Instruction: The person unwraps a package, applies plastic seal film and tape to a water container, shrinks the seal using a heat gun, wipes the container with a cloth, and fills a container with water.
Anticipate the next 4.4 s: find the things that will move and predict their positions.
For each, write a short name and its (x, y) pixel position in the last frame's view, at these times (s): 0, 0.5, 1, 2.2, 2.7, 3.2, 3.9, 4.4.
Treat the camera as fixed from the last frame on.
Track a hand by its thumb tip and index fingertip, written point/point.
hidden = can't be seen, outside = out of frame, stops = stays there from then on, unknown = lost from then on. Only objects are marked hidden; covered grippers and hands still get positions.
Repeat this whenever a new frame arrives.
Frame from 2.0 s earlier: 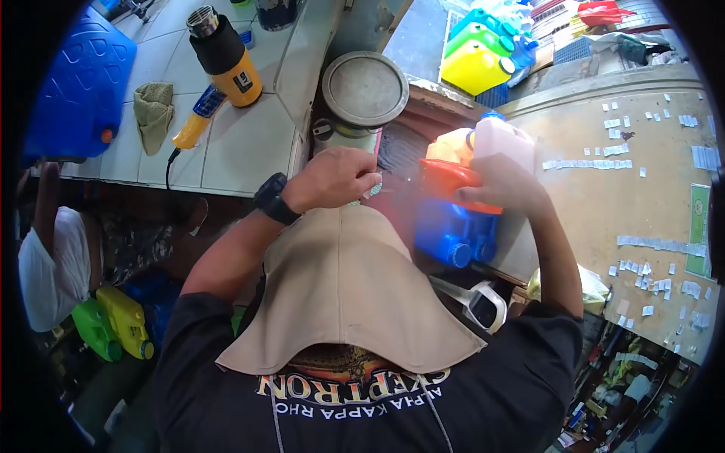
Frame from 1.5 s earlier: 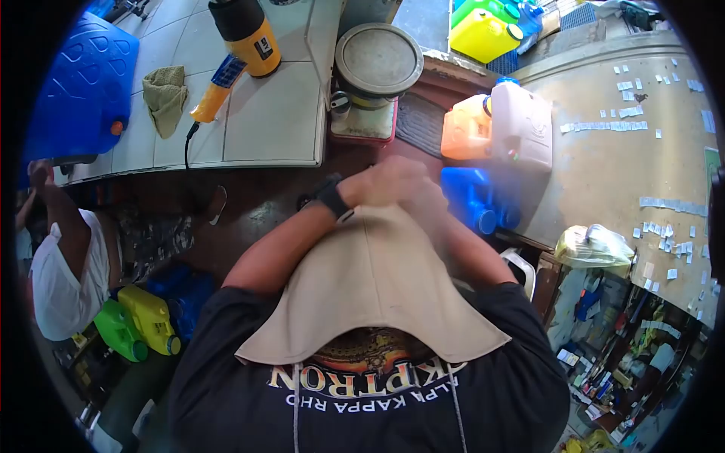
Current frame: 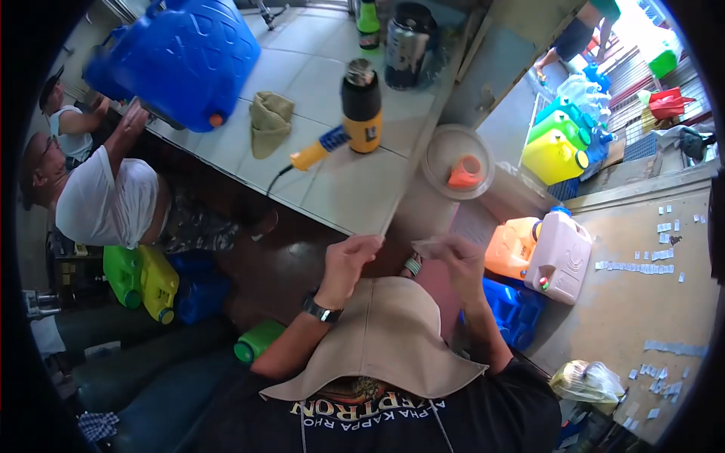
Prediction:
blue water container with orange tap: (183, 66) (183, 66) (183, 66) (197, 62) (195, 47) stops
round blue container lid: hidden (120, 42) (120, 42) (167, 27) (174, 7) outside (168, 7) (165, 9)
small clear plastic seal: (425, 247) (320, 237) hidden hidden hidden hidden hidden hidden
left hand: (379, 245)/(379, 236) (314, 238)/(329, 224) (135, 143)/(126, 128) (205, 121)/(190, 117) (174, 109)/(179, 95) (134, 26)/outside (140, 33)/(146, 5) (139, 33)/(146, 5)
right hand: (428, 247)/(425, 239) (319, 243)/(319, 230) (374, 183)/(383, 162) outside outside (147, 13)/outside outside outside

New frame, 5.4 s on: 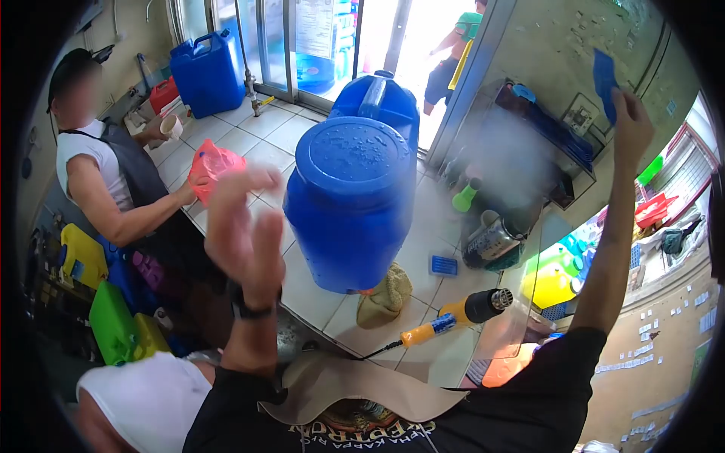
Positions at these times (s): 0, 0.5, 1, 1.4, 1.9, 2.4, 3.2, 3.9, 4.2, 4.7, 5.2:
round blue container lid: (352, 155) (352, 155) (352, 155) (352, 155) (352, 155) (352, 155) (352, 155) (357, 153) (361, 138) (338, 169) (319, 271)
blue printed plastic seal band: (605, 85) (403, 254) (343, 191) (346, 188) (355, 201) (350, 191) (346, 197) (345, 199) (343, 190) (325, 200) (316, 274)
left hand: (299, 225)/(279, 175) (363, 256)/(364, 227) (300, 141)/(304, 101) (332, 118)/(313, 141) (376, 201)/(409, 124) (299, 123)/(316, 94) (287, 170)/(308, 115) (313, 193)/(315, 141) (316, 186)/(312, 127) (256, 237)/(261, 102) (232, 253)/(266, 206)
right hand: (615, 92)/(617, 90) (440, 241)/(448, 232) (432, 166)/(435, 149) (397, 127)/(416, 162) (458, 235)/(469, 221) (371, 207)/(425, 153) (379, 212)/(421, 158) (388, 206)/(420, 152) (396, 193)/(423, 137) (362, 254)/(432, 150) (430, 246)/(434, 174)

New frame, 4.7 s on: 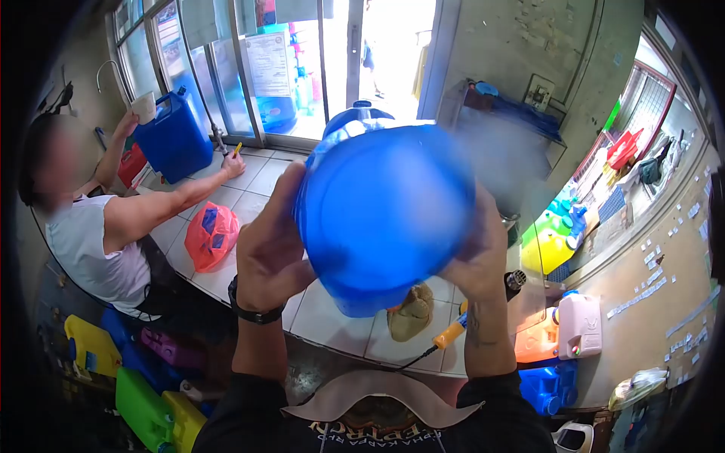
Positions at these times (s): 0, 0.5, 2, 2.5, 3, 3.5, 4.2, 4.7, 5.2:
round blue container lid: (385, 204) (399, 289) (388, 205) (377, 179) (375, 186) stops
blue printed plastic seal band: (383, 232) (400, 287) (389, 263) (372, 218) (371, 221) (364, 223) (353, 210) (355, 214) (359, 216)
yellow and black heat gun: (504, 290) (504, 290) (504, 290) (504, 290) (504, 290) (504, 290) (506, 285) (517, 258) (510, 256)
left hand: (331, 281)/(298, 157) (310, 303)/(329, 251) (315, 240)/(310, 210) (320, 194)/(321, 182) (320, 195)/(321, 193) (312, 189)/(319, 179) (303, 187)/(317, 163) (309, 180)/(323, 161) (316, 180)/(324, 168)
right hand: (421, 267)/(449, 169) (480, 244)/(466, 191) (477, 218)/(466, 166) (431, 197)/(429, 175) (421, 213)/(424, 181) (489, 312)/(489, 310) (463, 301)/(471, 300) (507, 265)/(527, 264) (502, 265)/(521, 265)

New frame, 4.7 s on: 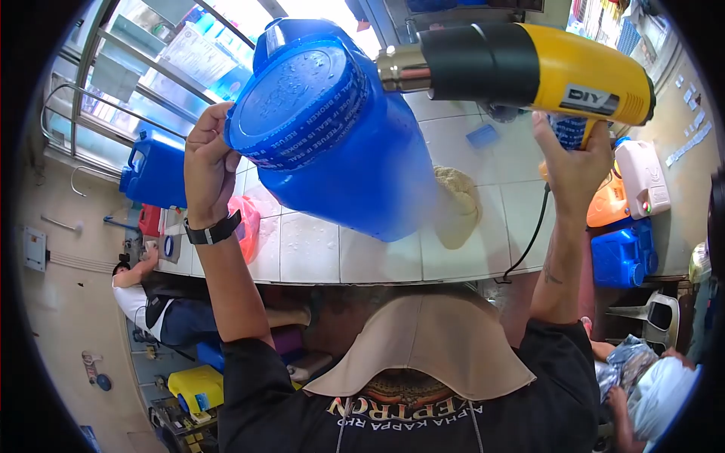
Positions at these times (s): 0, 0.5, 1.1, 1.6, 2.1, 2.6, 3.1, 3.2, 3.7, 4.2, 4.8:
blue printed plastic seal band: (317, 134) (317, 134) (317, 136) (316, 127) (318, 116) stops
yellow and black heat gun: (532, 74) (520, 71) (522, 90) (524, 92) (530, 116) (540, 148) (583, 121) (603, 78) outside hidden (572, 234)
left hand: (236, 132)/(239, 104) (234, 129)/(237, 111) (249, 157)/(241, 147) (271, 162)/(243, 180) (274, 202)/(243, 197) (192, 180)/(215, 120) (210, 202)/(207, 145) (215, 204)/(205, 150) (232, 198)/(204, 147) (228, 185)/(202, 136) (224, 179)/(205, 137)
right hand: (539, 114)/(565, 106) (529, 115)/(556, 108) (534, 133)/(562, 120) (536, 142)/(570, 130) (537, 164)/(583, 156) (541, 193)/(594, 189) (581, 184)/(654, 171) (611, 168)/(689, 147) unknown

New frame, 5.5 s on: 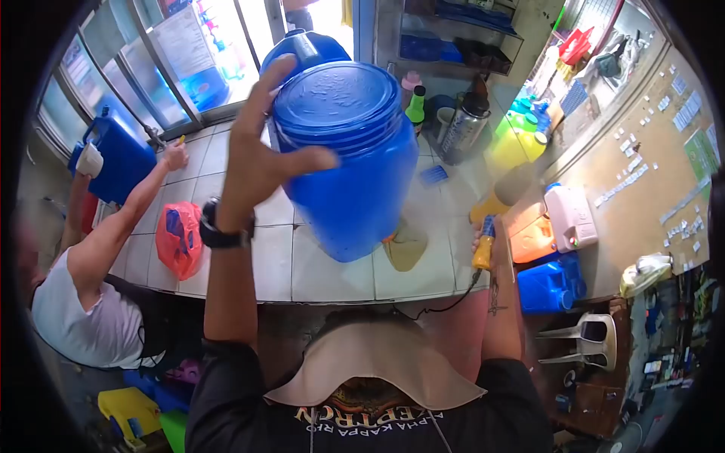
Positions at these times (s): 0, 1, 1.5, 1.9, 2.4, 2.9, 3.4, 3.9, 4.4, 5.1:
blue water container with orange tap: (349, 176) (349, 176) (349, 176) (349, 176) (349, 176) (330, 155) (356, 152) (325, 168) stops
round blue container lid: (336, 96) (336, 96) (336, 96) (336, 96) (326, 101) (316, 105) (333, 131) (302, 130) stops
blue printed plastic seal band: (342, 136) (342, 136) (342, 136) (342, 136) (327, 155) (314, 172) (358, 193) (292, 168) stops
yellow and black heat gun: (498, 202) (495, 179) stops
khaki cloth: (404, 246) (409, 229) (449, 223) (373, 298) (211, 101) (400, 199) (360, 60) (380, 257) (215, 195) (220, 150)
left hand: (329, 157)/(288, 64) (382, 135)/(379, 87) (434, 276)/(420, 229) (315, 271)/(329, 260) (184, 95)/(181, 53) (215, 78)/(282, 64) (204, 113)/(277, 84) (218, 211)/(243, 206) (217, 298)/(224, 289) (207, 285)/(213, 277)
right hand: (498, 215)/(477, 225) (413, 220)/(422, 207) (458, 233)/(469, 218) (456, 273)/(450, 261) (317, 54)/(305, 24) (355, 186)/(364, 136) (351, 117)/(342, 99) (332, 190)/(338, 177) (232, 207)/(242, 203) (229, 172)/(256, 152)

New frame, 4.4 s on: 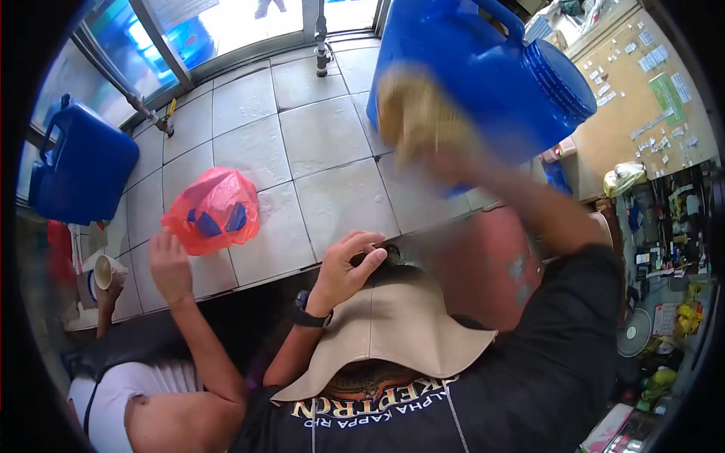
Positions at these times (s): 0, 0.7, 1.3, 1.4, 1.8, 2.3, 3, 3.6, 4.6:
orange tape dispenser: hidden hidden hidden hidden hidden hidden hidden (500, 121) (599, 121)
khaki cloth: (419, 113) (446, 62) (593, 147) (590, 105) (515, 46) (485, 50) (522, 133) (483, 141) (484, 144)
left hand: (384, 253)/(382, 240) (353, 246)/(352, 234) (472, 188)/(444, 159) (524, 195)/(483, 135) (496, 165)/(452, 142) (479, 169)/(418, 171) (536, 181)/(535, 176) (497, 146)/(484, 128) (574, 126)/(573, 114)
right hand: (409, 131)/(409, 127) (411, 89)/(425, 72) (530, 122)/(522, 102) (540, 94)/(530, 77) (509, 43)/(496, 32) (472, 54)/(460, 51) (565, 132)/(560, 131) (507, 118)/(510, 118) (600, 133)/(603, 121)

